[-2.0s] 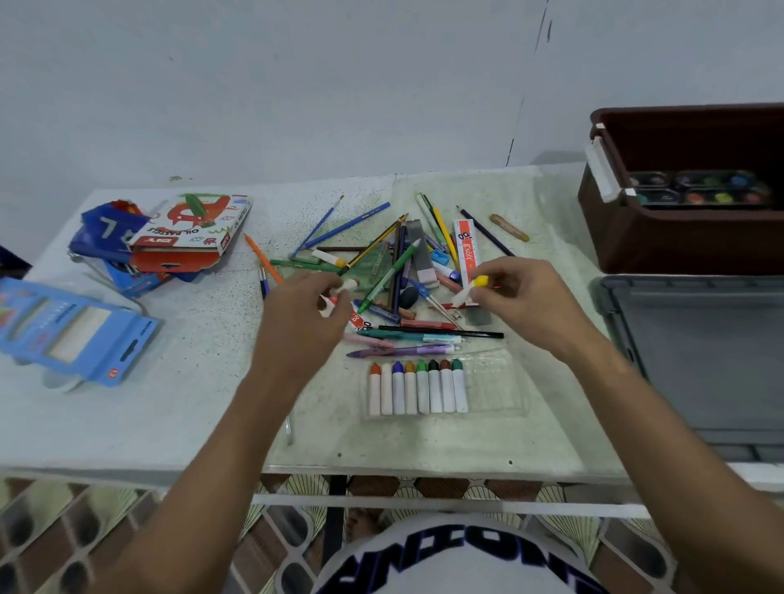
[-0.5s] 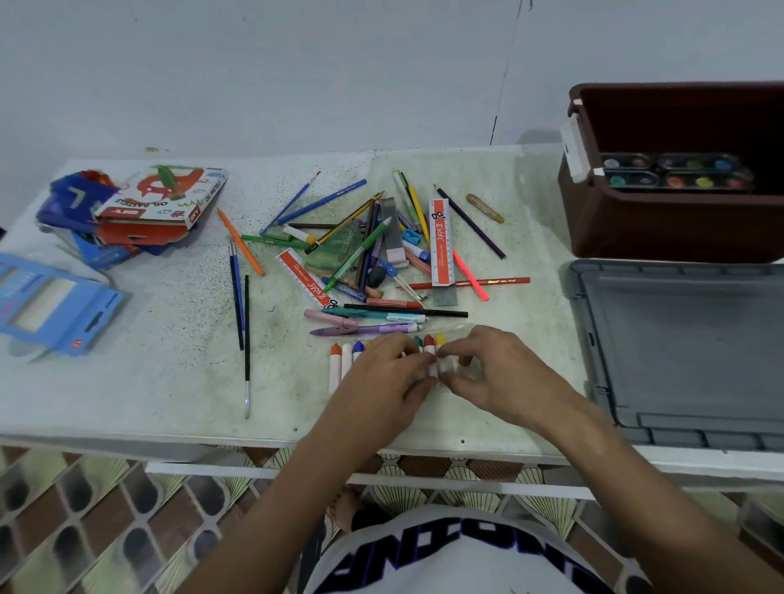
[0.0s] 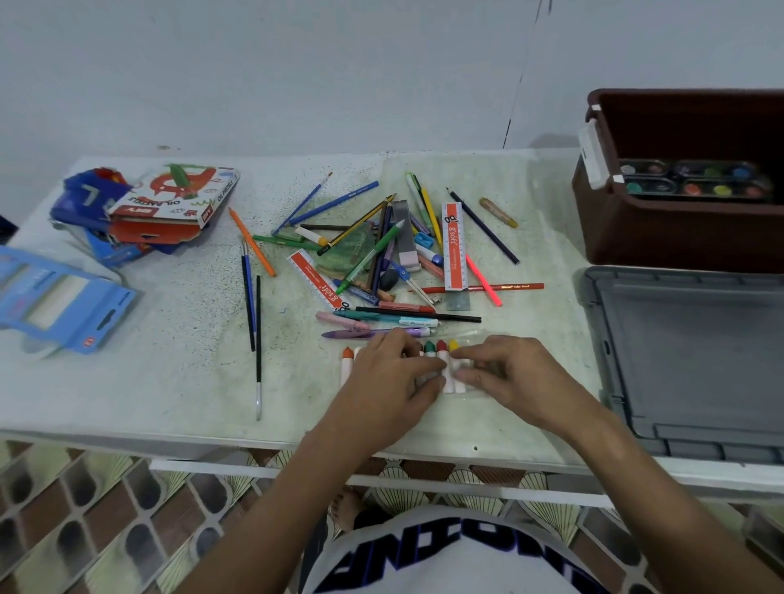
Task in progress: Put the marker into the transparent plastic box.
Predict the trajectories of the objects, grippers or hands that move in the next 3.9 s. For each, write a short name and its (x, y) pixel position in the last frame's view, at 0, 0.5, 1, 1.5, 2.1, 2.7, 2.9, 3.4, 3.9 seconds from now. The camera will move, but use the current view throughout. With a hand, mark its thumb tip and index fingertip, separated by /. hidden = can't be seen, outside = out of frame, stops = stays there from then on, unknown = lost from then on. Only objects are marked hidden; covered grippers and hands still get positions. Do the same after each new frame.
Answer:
ochre-capped white marker: (311, 235) (311, 235) (315, 238) (397, 280) (454, 350) (466, 362) (456, 369) hidden hidden
blue-capped white marker: (429, 255) (429, 255) (428, 254) (473, 273) (477, 341) (478, 360) (468, 362) hidden hidden
transparent plastic marker tray: (419, 371) (419, 371) (419, 371) (419, 371) (419, 371) (419, 371) (417, 370) (352, 371) (342, 363)
light blue neon colored pencil box: (59, 301) (59, 301) (59, 301) (59, 301) (59, 301) (59, 301) (59, 301) (59, 301) (20, 294)
left hand: (442, 376)/(446, 359) (299, 226)/(307, 213) (311, 235)/(319, 230) (401, 282)/(399, 271) (475, 345)/(461, 337) (467, 365)/(464, 351) (417, 364)/(407, 339) (315, 355)/(306, 336) (111, 315)/(52, 306)
right hand: (454, 376)/(443, 352) (435, 250)/(436, 241) (428, 259)/(433, 254) (480, 265)/(468, 250) (469, 342)/(475, 330) (484, 362)/(470, 342) (455, 375)/(454, 334) (365, 404)/(358, 336) (339, 404)/(341, 332)

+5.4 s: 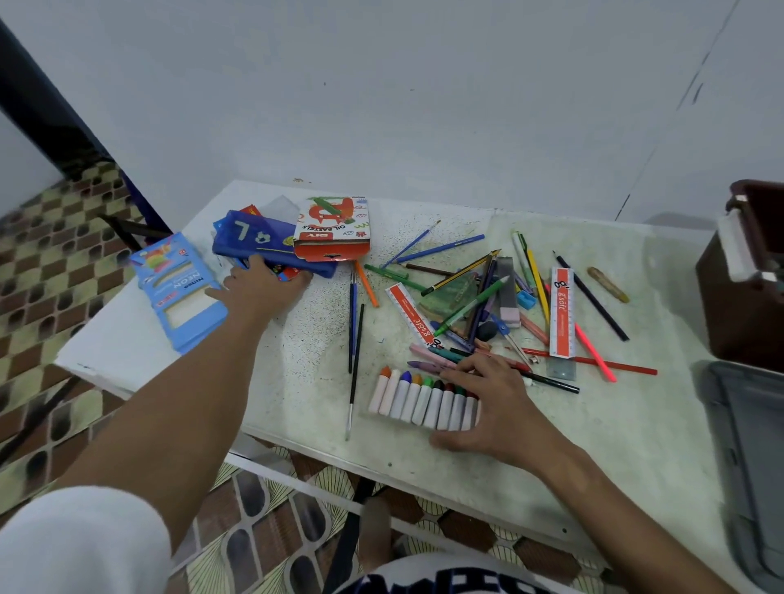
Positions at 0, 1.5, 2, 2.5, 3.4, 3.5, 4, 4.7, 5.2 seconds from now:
red-capped white marker: hidden (505, 420) (574, 400) (581, 420) (567, 448) (566, 448) hidden hidden hidden
yellow-capped white marker: hidden hidden hidden (593, 423) (579, 449) (578, 451) hidden hidden hidden
transparent plastic marker tray: (430, 403) (466, 404) (529, 378) (545, 401) (567, 448) (572, 449) (588, 443) hidden hidden
red and blue watercolor box: (279, 269) (347, 371) (390, 366) (401, 381) (457, 418) (458, 416) (509, 434) (529, 442) (653, 408)
left hand: (309, 270)/(260, 265) (358, 380)/(341, 338) (360, 414)/(379, 326) (367, 420)/(396, 337) (421, 445)/(455, 361) (425, 445)/(455, 364) (484, 470)/(495, 376) (477, 470)/(451, 418) (564, 439)/(520, 347)
right hand: (428, 434)/(436, 364) (473, 443)/(474, 372) (534, 420)/(540, 352) (542, 442)/(544, 369) (542, 481)/(550, 368) (561, 488)/(577, 377) (566, 496)/(579, 395) (595, 486)/(582, 451) (731, 401)/(731, 394)

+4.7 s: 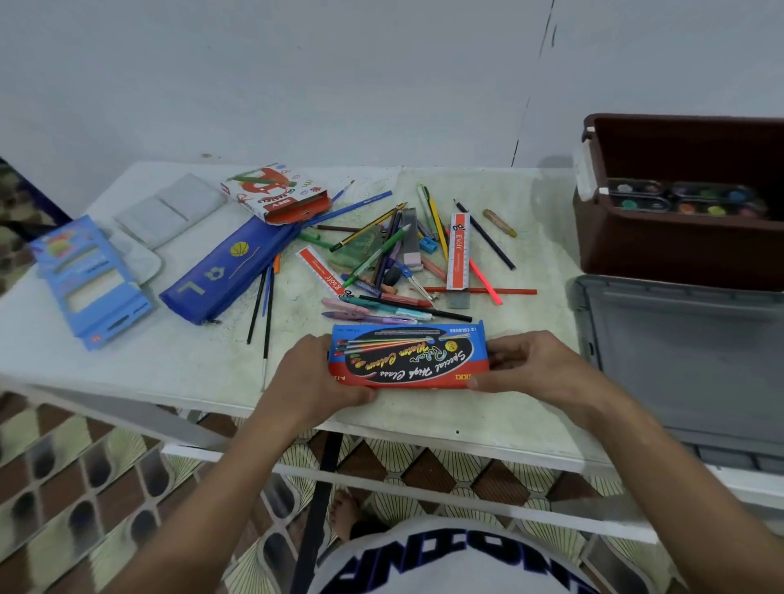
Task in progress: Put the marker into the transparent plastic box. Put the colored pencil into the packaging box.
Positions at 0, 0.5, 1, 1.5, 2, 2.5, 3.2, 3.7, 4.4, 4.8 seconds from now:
red and blue watercolor box: (408, 355) (493, 301) (783, 102) (772, 160) (722, 209) (718, 220) (728, 202) hidden hidden hidden
dark blue pencil case: (228, 267) (228, 267) (228, 267) (228, 267) (228, 267) (228, 267) (228, 267) (245, 280) (229, 265) (229, 265)
left hand: (379, 394)/(357, 355) (441, 349)/(400, 276) (658, 180)/(631, 122) (662, 202)/(637, 161) (629, 226)/(628, 201) (618, 224)/(635, 223) (442, 174)/(440, 161) (189, 278)/(181, 263) (74, 260)/(65, 249) (67, 285)/(37, 278)
right hand: (469, 385)/(462, 360) (571, 296)/(569, 290) outside outside (768, 243)/(750, 213) (773, 250)/(745, 227) (480, 165)/(479, 147) (240, 273)/(226, 242) (133, 263)/(138, 246) (116, 287)/(136, 271)

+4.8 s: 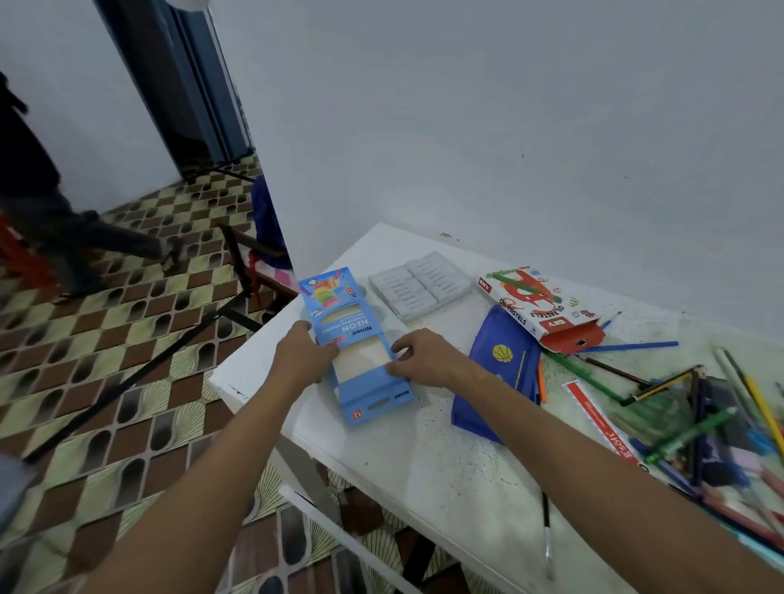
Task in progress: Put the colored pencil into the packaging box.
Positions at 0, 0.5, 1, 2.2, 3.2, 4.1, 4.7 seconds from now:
light blue neon colored pencil box: (354, 344) (415, 336) (684, 355) outside outside outside outside
left hand: (336, 342)/(307, 323) (398, 326)/(375, 298) (636, 372)/(650, 344) (676, 551)/(657, 499) (702, 564)/(709, 545) (700, 471)/(679, 446) outside
right hand: (386, 365)/(395, 347) (471, 349)/(465, 331) (729, 435)/(761, 381) outside outside outside outside

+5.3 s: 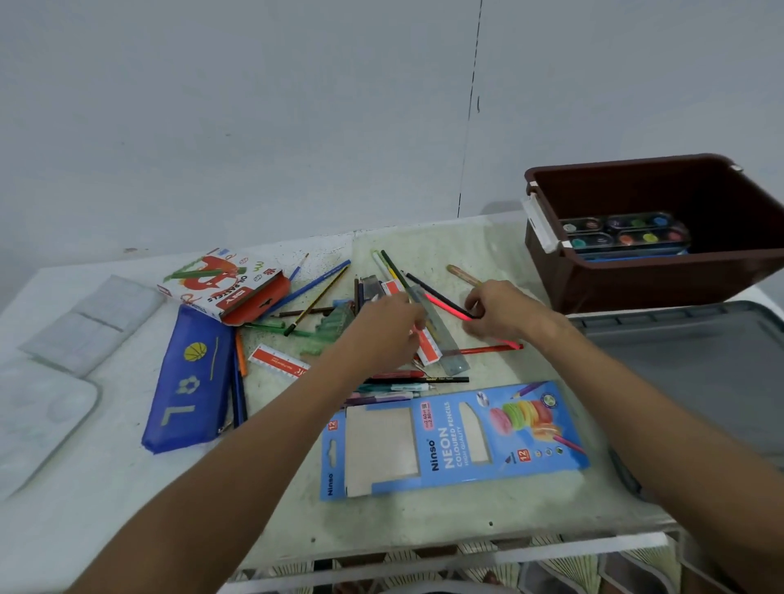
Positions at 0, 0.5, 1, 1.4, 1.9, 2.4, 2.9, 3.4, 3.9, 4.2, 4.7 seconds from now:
neon pink colored pencil: (448, 307) (476, 296) (530, 252) (594, 267) (498, 325) (471, 365) (463, 380) (464, 397) (454, 416) (455, 422) (453, 415)
dark navy colored pencil: (439, 295) (458, 289) (503, 232) (549, 228) (472, 308) (442, 349) (441, 364) (437, 369) (425, 394) (423, 401) (422, 393)
red colored pencil: (475, 349) (483, 348) (484, 303) (512, 290) (388, 389) (390, 388) (385, 391) (385, 461) (323, 506) (361, 488) (343, 487)
black colored pencil: (416, 380) (416, 380) (416, 380) (416, 380) (416, 380) (416, 380) (410, 384) (414, 415) (367, 449) (376, 445) (358, 448)
ruler in red and white sleeve: (414, 326) (407, 347) stops
left hand: (415, 330)/(423, 322) (472, 345)/(463, 340) (467, 305)/(480, 297) (492, 298)/(499, 292) (376, 382)/(382, 381) (375, 372)/(383, 368) (374, 389)/(367, 376) (373, 438)/(391, 426) (325, 491)/(334, 437) (323, 477)/(346, 422) (285, 484)/(338, 428)
right hand: (464, 325)/(471, 316) (496, 310)/(491, 306) (546, 281)/(528, 275) (590, 287)/(568, 280) (500, 340)/(501, 346) (475, 374)/(478, 381) (475, 383)/(479, 396) (477, 403)/(470, 408) (463, 413)/(472, 428) stops

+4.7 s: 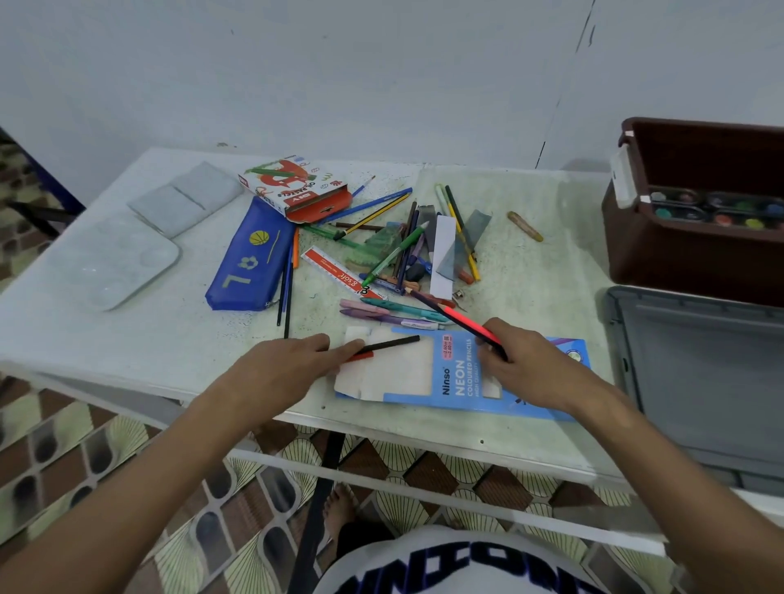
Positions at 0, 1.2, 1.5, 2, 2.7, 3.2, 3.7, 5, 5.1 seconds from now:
neon pink colored pencil: (469, 323) (470, 341) (470, 335) (450, 329) (394, 373) (412, 375) (427, 362) (411, 338) (411, 338)
dark navy colored pencil: (447, 314) (442, 331) (452, 333) (447, 321) (388, 358) (412, 380) hidden (408, 344) (408, 344)
red colored pencil: (355, 356) (420, 357) (414, 348) stops
black colored pencil: (377, 347) (416, 348) (412, 336) stops
left hand: (309, 358)/(363, 326) (394, 356)/(402, 351) (422, 338)/(420, 314) (411, 327)/(423, 310) (318, 393)/(353, 356) (361, 393)/(384, 364) (423, 381)/(431, 365) (387, 316)/(392, 310) (351, 279)/(355, 272)
right hand: (478, 344)/(484, 354) (484, 350)/(469, 340) (487, 347)/(467, 332) (453, 334)/(443, 304) (449, 411)/(447, 326) (450, 409)/(447, 325) (453, 411)/(448, 328) (452, 407)/(446, 328) (446, 387)/(442, 319)

